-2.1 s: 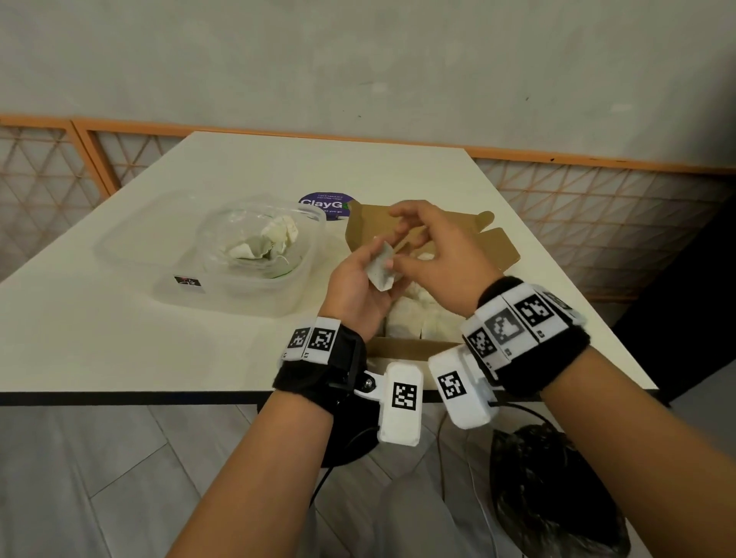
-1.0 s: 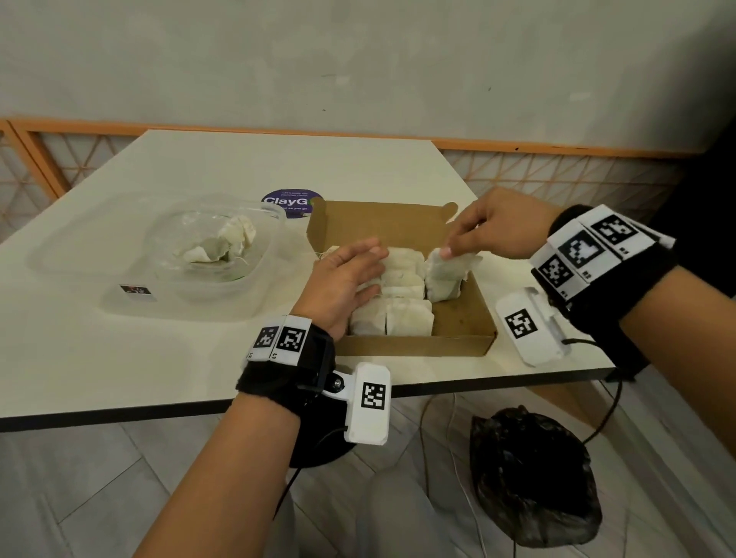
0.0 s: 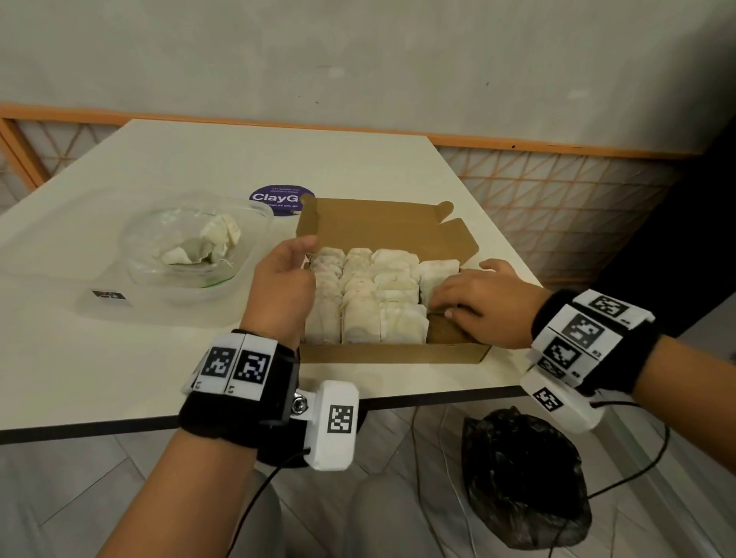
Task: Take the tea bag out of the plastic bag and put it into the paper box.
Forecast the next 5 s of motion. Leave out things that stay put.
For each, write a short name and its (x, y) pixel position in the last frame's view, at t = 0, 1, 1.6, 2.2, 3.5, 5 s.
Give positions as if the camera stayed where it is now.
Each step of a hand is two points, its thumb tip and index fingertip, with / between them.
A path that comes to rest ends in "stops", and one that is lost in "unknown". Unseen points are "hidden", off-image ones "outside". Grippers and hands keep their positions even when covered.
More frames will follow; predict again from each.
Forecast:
bunch of white tea bags: (204, 243) (225, 239) (261, 206) (329, 226) (351, 280) (354, 292)
white tea bag: hidden hidden hidden (393, 270) (438, 304) hidden
left hand: (305, 287)/(320, 242) (230, 258)/(239, 220) (260, 184)/(265, 187) (319, 216)/(333, 213) (375, 247)/(368, 246) (389, 280)/(382, 271)
right hand: (446, 306)/(422, 305) (459, 284)/(474, 256) (444, 258)/(476, 212) (394, 262)/(391, 253) (432, 290)/(432, 285) (391, 259)/(396, 246)

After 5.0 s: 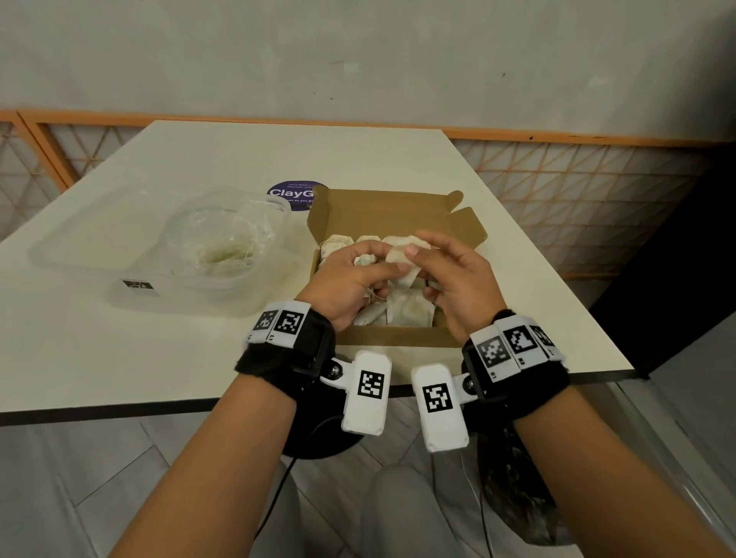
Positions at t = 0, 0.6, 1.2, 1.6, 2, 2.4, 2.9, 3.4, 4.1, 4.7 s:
bunch of white tea bags: (370, 282) (367, 290) (361, 268) (382, 248) (380, 235) (394, 240) (403, 252) (393, 248) (368, 237) (330, 223)
white tea bag: (404, 262) (455, 303) (452, 298) (450, 295) (453, 294) (457, 292) (448, 284) (448, 284) hidden hidden
white tea bag: hidden hidden hidden hidden hidden hidden hidden (414, 253) (452, 294) (448, 296)
left hand: (405, 271)/(397, 261) (387, 246)/(392, 248) (350, 229)/(382, 226) (385, 234)/(396, 234) (377, 232)/(378, 231) (392, 235)/(396, 233) (403, 227)/(408, 240) (392, 259)/(395, 253) (369, 242)/(371, 236) (337, 231)/(338, 234)
right hand: (406, 249)/(411, 236) (451, 289)/(447, 281) (368, 265)/(381, 265) (391, 236)/(396, 242) (456, 293)/(461, 269) (451, 288)/(465, 280) (405, 252)/(415, 248) (404, 231)/(399, 224) (442, 281)/(446, 278) (360, 291)/(344, 274)

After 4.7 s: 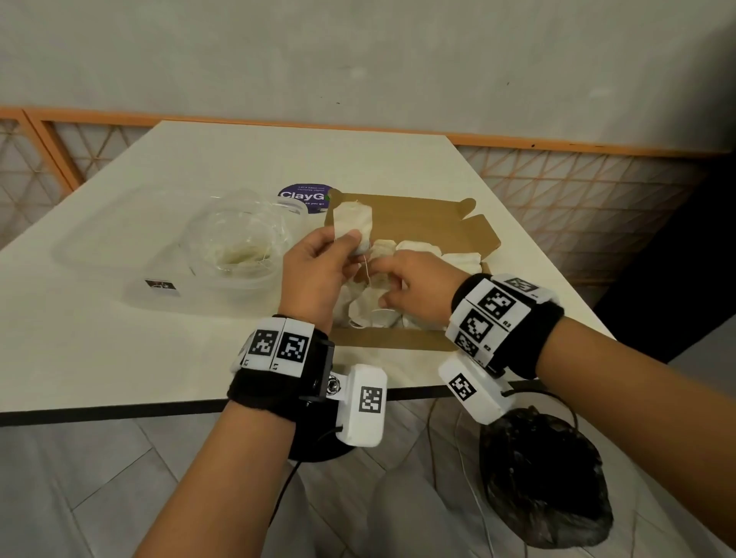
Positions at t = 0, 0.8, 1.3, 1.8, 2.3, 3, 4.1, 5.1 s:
clear zip plastic bag: (238, 238) (238, 238) (238, 238) (238, 238) (238, 238) (238, 238) (207, 213) (237, 219)
bunch of white tea bags: (352, 227) (354, 230) (357, 233) (360, 235) (380, 237) (353, 307) hidden hidden
white tea bag: (370, 304) (463, 261) (472, 309) (468, 311) hidden hidden hidden hidden
clump of white tea bags with strings: (245, 255) (245, 255) (245, 255) (245, 255) (245, 255) (245, 255) (227, 232) (320, 189)
left hand: (358, 234)/(359, 237) (358, 237)/(359, 237) (360, 239)/(363, 238) (361, 240)/(364, 239) (368, 242)/(368, 236) (336, 270)/(347, 241) (177, 184)/(178, 178) (199, 229)/(190, 175)
right hand: (378, 293)/(361, 276) (463, 249)/(462, 244) (458, 290)/(460, 284) (480, 298)/(450, 307) (384, 239)/(386, 239) (359, 312)/(352, 313) (219, 234)/(218, 219) (304, 199)/(294, 173)

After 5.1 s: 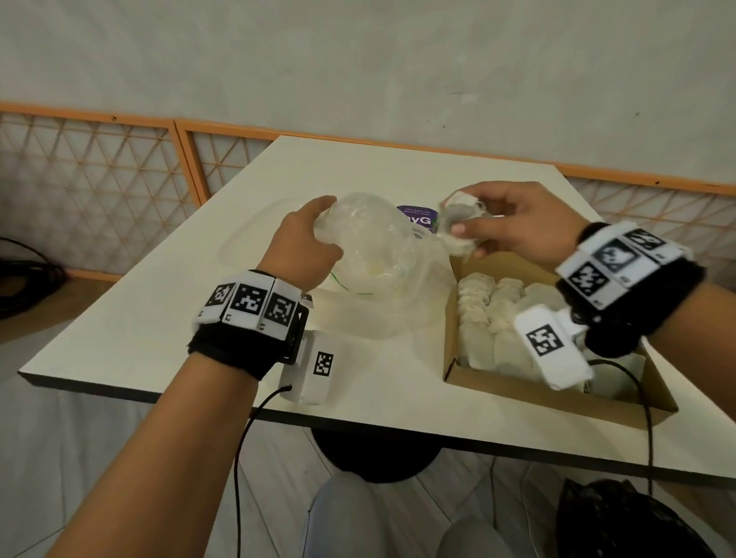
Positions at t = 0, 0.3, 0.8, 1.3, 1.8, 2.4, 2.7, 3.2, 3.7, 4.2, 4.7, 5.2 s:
clear zip plastic bag: (370, 242) (368, 253) (383, 255) stops
clump of white tea bags with strings: (460, 222) (579, 264) (594, 315) (553, 322) (537, 321) (534, 319) (546, 319) (556, 306) (547, 301) (563, 298) (542, 293) (542, 292)
white tea bag: hidden hidden hidden hidden hidden hidden hidden hidden hidden (595, 289) (626, 363) (627, 368)
left hand: (336, 248)/(334, 196) (349, 227)/(307, 204) (619, 223)/(582, 222) (557, 298)/(570, 305) (572, 320)/(571, 318) (583, 307)/(567, 323) (583, 317)/(567, 322) (556, 301)/(560, 305) (560, 315)/(556, 299) (568, 310)/(557, 302) (550, 307)/(542, 297) (550, 307)/(540, 295)
right hand: (450, 232)/(440, 204) (601, 274)/(567, 240) (603, 315)/(592, 290) (569, 336)/(583, 286) (567, 334)/(573, 313) (566, 326)/(568, 311) (572, 316)/(578, 297) (591, 305)/(615, 287) (582, 310)/(581, 303) (605, 281)/(609, 283) (632, 350)/(632, 348) (648, 354)/(634, 360)

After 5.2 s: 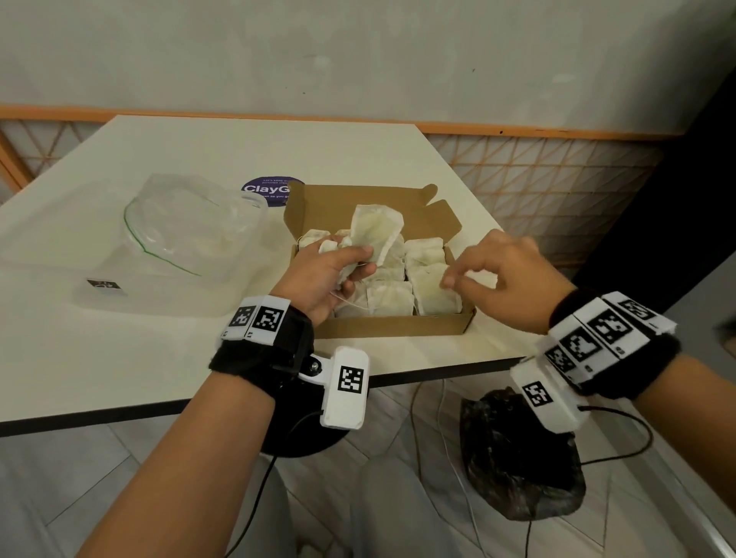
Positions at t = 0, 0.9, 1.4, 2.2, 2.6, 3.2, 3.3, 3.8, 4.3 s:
clump of white tea bags with strings: (368, 237) (370, 239) (369, 238) (346, 254) (338, 260) (338, 259) (345, 255) (361, 268) (363, 288)
white tea bag: hidden hidden hidden (380, 236) (443, 296) (428, 289) (428, 289) (428, 289) hidden
white tea bag: hidden hidden hidden hidden hidden hidden hidden (371, 243) (440, 299)
left hand: (371, 249)/(361, 240) (372, 249)/(360, 241) (373, 248)/(362, 239) (378, 251)/(366, 243) (362, 224)/(358, 235) (312, 197)/(380, 229) (333, 206)/(385, 225) (370, 257)/(372, 237) (360, 260)/(363, 237)
right hand: (446, 273)/(439, 280) (424, 262)/(413, 235) (420, 264)/(425, 255) (374, 225)/(377, 218) (430, 280)/(427, 278) (349, 247)/(368, 242) (332, 263)/(349, 242) (386, 232)/(384, 229) (437, 284)/(432, 283)

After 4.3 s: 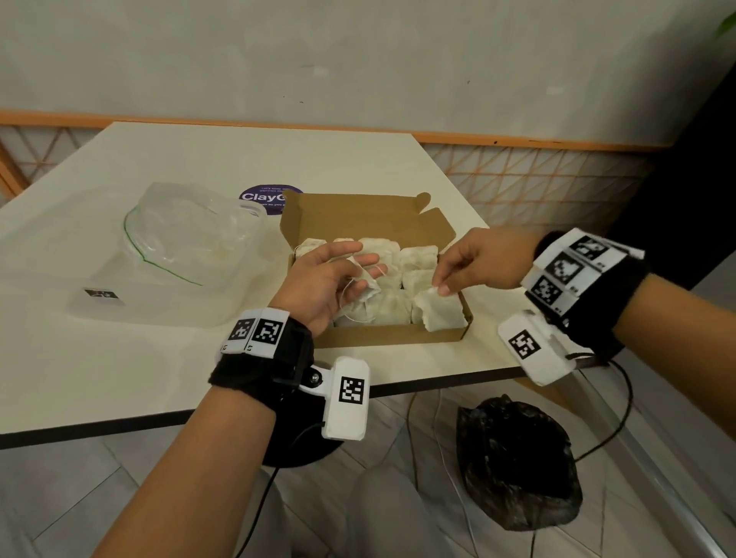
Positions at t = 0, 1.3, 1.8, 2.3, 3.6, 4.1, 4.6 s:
clump of white tea bags with strings: (362, 297) (377, 300) (428, 229) (450, 245) (434, 300) (440, 301) (426, 301)
left hand: (359, 269)/(362, 246) (354, 271)/(368, 252) (379, 253)/(390, 245) (425, 305)/(438, 311) (414, 295)/(438, 302) (415, 303)/(441, 321) (341, 246)/(365, 230)
right hand: (436, 293)/(431, 291) (375, 298)/(382, 273) (430, 222)/(427, 222) (454, 235)/(445, 220) (450, 358)/(463, 361) (434, 323)/(450, 338) (441, 244)/(442, 242)

